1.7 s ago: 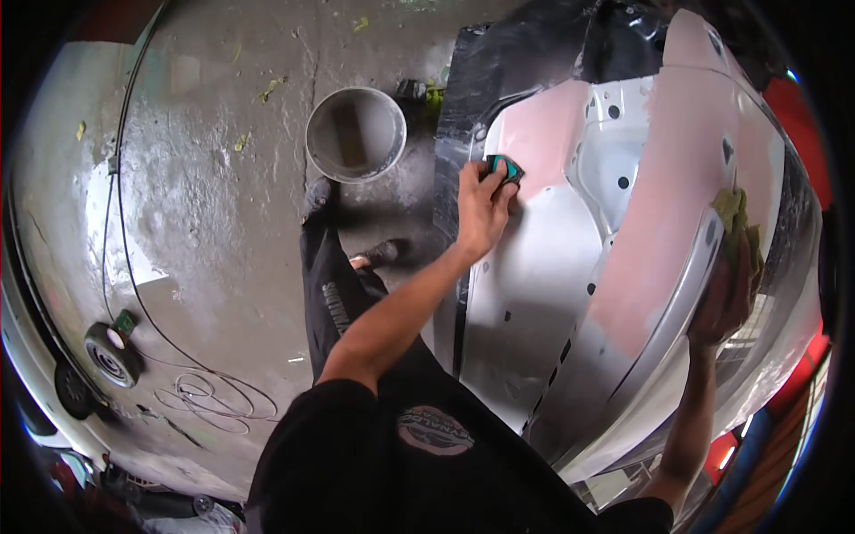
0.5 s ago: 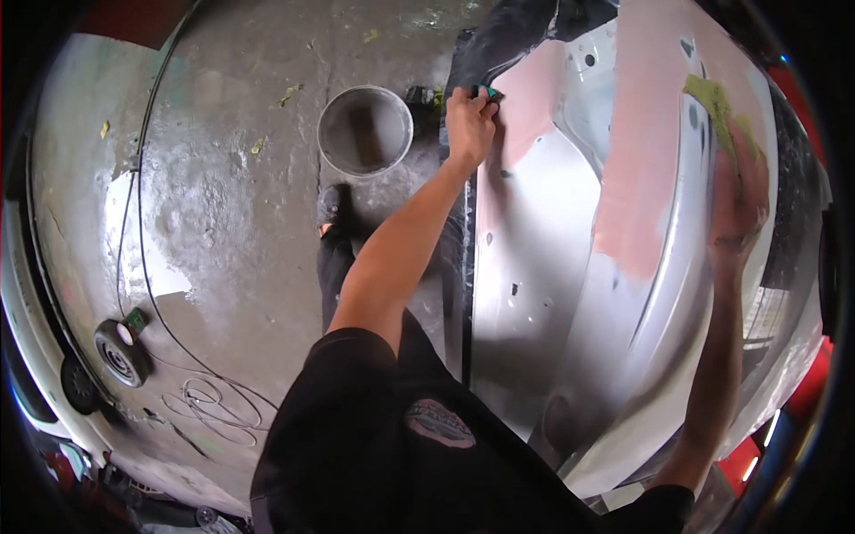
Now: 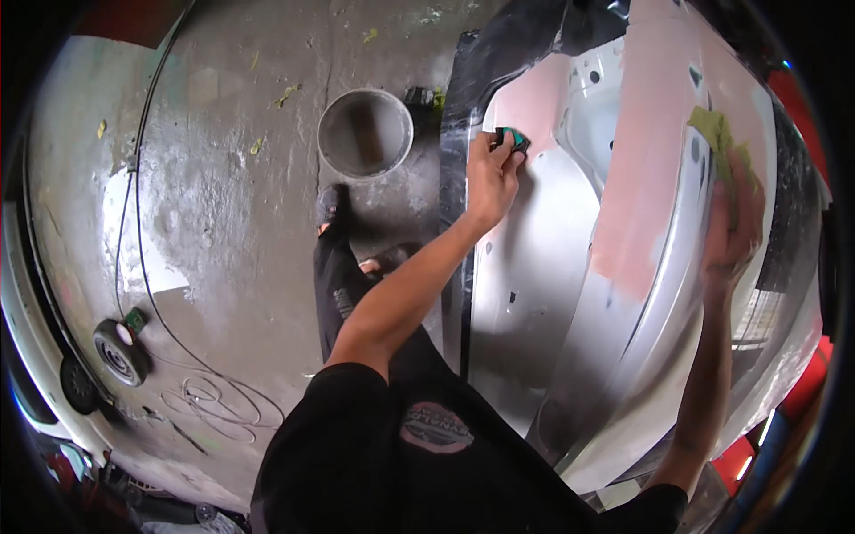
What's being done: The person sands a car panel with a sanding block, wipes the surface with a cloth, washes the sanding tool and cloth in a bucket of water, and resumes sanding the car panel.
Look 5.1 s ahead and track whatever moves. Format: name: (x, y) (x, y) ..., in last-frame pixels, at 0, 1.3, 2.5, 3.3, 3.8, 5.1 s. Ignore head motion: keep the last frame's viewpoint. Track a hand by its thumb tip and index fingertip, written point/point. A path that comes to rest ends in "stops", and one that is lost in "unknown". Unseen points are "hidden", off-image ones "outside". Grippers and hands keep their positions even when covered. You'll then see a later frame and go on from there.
teal sanding block with sandpaper: (510, 140) (524, 131) (535, 97) (523, 110) (518, 118) (521, 133)
left hand: (516, 145)/(514, 137) (530, 137)/(525, 125) (540, 111)/(534, 93) (526, 117)/(523, 105) (519, 126)/(514, 116) (522, 141)/(518, 128)

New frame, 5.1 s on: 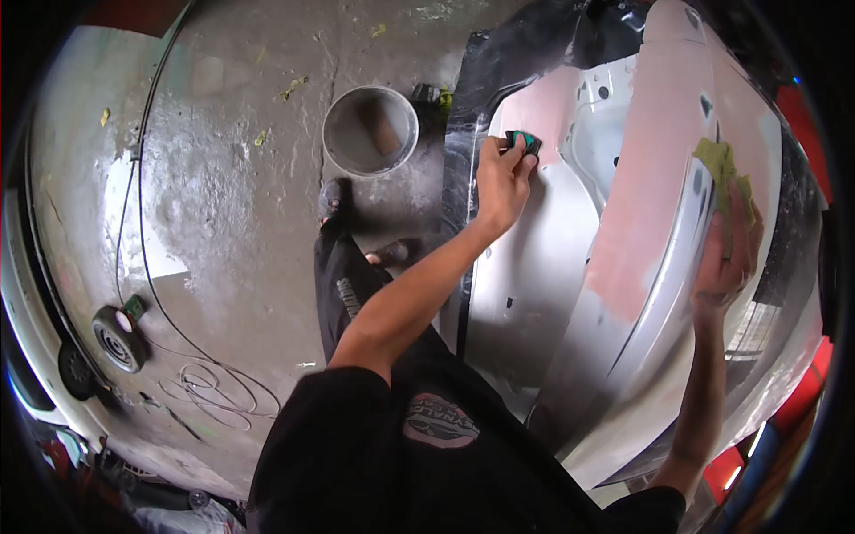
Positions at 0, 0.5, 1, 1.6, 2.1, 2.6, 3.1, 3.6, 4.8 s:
teal sanding block with sandpaper: (524, 143) (494, 107) (502, 147) (518, 139) (496, 110) (510, 150) (501, 123) (523, 120) (523, 149)
left hand: (525, 151)/(521, 138) (509, 133)/(505, 119) (510, 155)/(505, 141) (522, 152)/(516, 140) (506, 128)/(502, 120) (514, 158)/(512, 143) (509, 139)/(507, 125) (528, 131)/(521, 118) (521, 155)/(516, 143)

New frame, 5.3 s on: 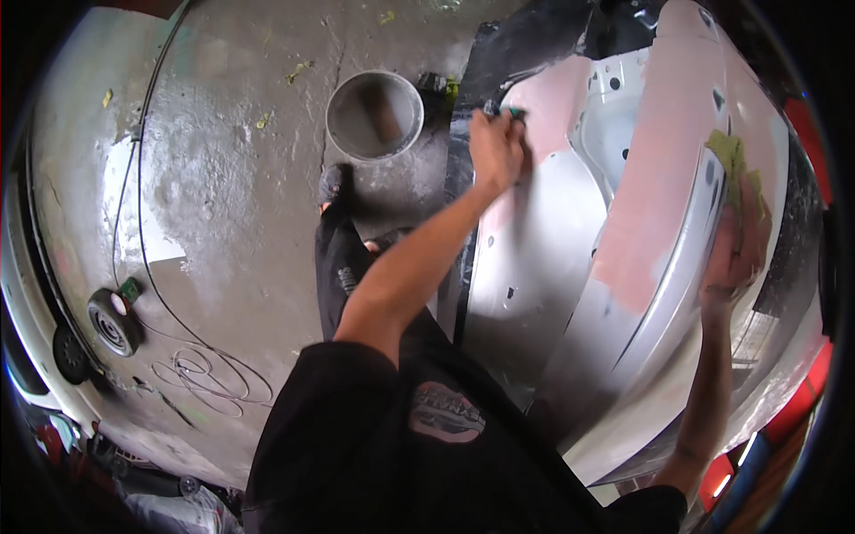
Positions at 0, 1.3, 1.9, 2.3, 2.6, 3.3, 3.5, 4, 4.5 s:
teal sanding block with sandpaper: (510, 115) (536, 143) (507, 108) (514, 144) (508, 143) (537, 134) (516, 95) (553, 141) (513, 98)
yellow-green cloth: (733, 167) (740, 175) (737, 170) (740, 173) (739, 170) (742, 174) (739, 168) (748, 180) (737, 166)
left hand: (526, 128)/(519, 122) (543, 158)/(538, 144) (518, 125)/(512, 115) (517, 149)/(512, 137) (515, 151)/(510, 139) (534, 135)/(531, 127) (526, 116)/(522, 106) (558, 152)/(550, 134) (526, 120)/(519, 109)

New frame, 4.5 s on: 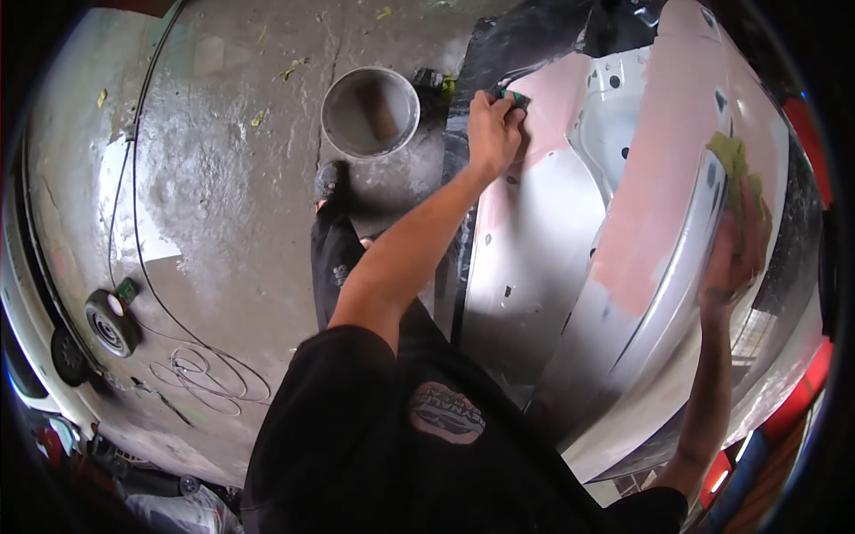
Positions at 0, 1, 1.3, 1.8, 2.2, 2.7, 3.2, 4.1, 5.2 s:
teal sanding block with sandpaper: (512, 99) (521, 90) (515, 96) (501, 82) (751, 209) (741, 206) (735, 203) (723, 199) (723, 207)
yellow-green cloth: (735, 168) (736, 170) (739, 171) (731, 172) (759, 196) (723, 174) (729, 247) (725, 243) (728, 250)
left hand: (525, 121)/(517, 110) (534, 107)/(526, 95) (528, 118)/(521, 106) (519, 91)/(506, 72) (747, 232)/(752, 186) (624, 76)/(621, 53) (547, 102)/(538, 75) (554, 72)/(540, 48) (557, 80)/(536, 49)
right hand: (735, 216)/(745, 178) (735, 215)/(745, 178) (736, 218)/(747, 180) (736, 211)/(750, 176) (727, 234)/(747, 196) (742, 233)/(743, 208) (745, 234)/(752, 203) (744, 230)/(749, 207) (741, 226)/(750, 199)

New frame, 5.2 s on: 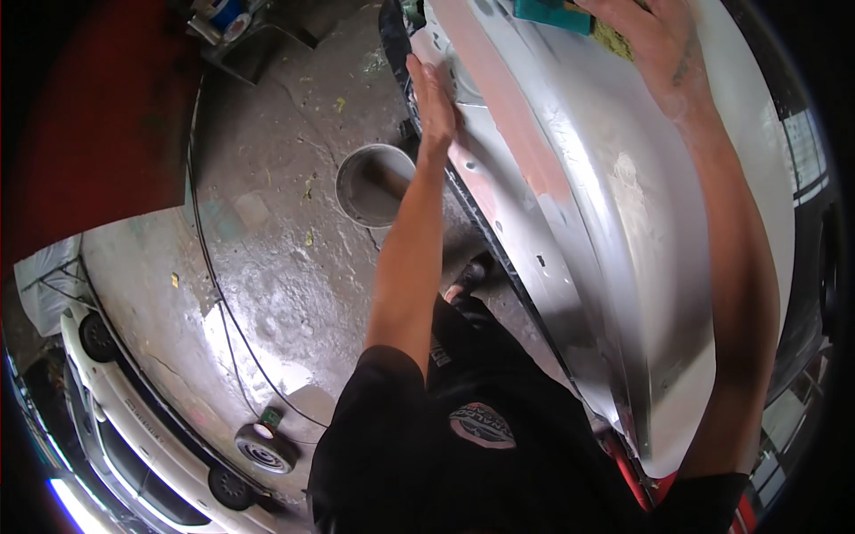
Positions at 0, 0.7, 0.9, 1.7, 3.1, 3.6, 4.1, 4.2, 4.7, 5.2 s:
teal sanding block with sandpaper: (550, 11) (577, 19) (560, 14) outside (385, 205) (426, 154) (449, 93) (446, 90) (440, 79) (442, 69)
yellow-green cloth: (612, 35) (621, 34) (618, 36) (615, 28) hidden (694, 13) outside outside outside outside
left hand: (426, 68)/(409, 58) (486, 141)/(455, 115) (470, 129)/(445, 106) (474, 11)/outside (381, 207)/(373, 212) (440, 158)/(425, 148) (459, 94)/(446, 93) (449, 91)/(438, 88) (452, 85)/(442, 84) (444, 73)/(437, 75)
right hand: (581, 0)/outside outside outside (590, 12)/outside (743, 79)/(740, 49) (708, 63)/(704, 29) (632, 16)/outside (625, 15)/outside (616, 16)/outside (621, 20)/outside

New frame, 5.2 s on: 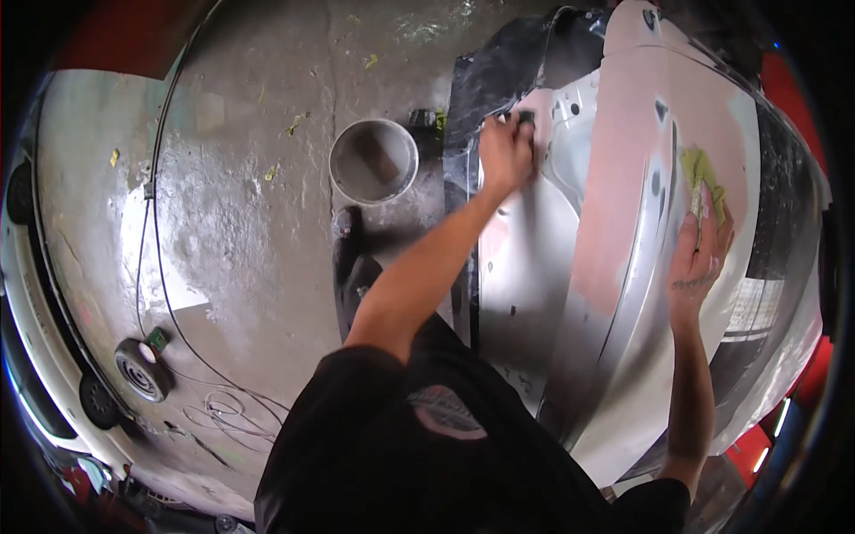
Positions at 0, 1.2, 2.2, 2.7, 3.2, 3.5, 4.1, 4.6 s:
teal sanding block with sandpaper: (521, 120) (528, 138) (512, 111) (531, 146) (503, 124) (501, 125) (503, 134) (527, 150)
left hand: (523, 126)/(513, 120) (535, 146)/(525, 135) (527, 126)/(518, 118) (532, 153)/(520, 138) (516, 139)/(503, 126) (516, 140)/(504, 129) (517, 151)/(505, 136) (530, 157)/(517, 144)

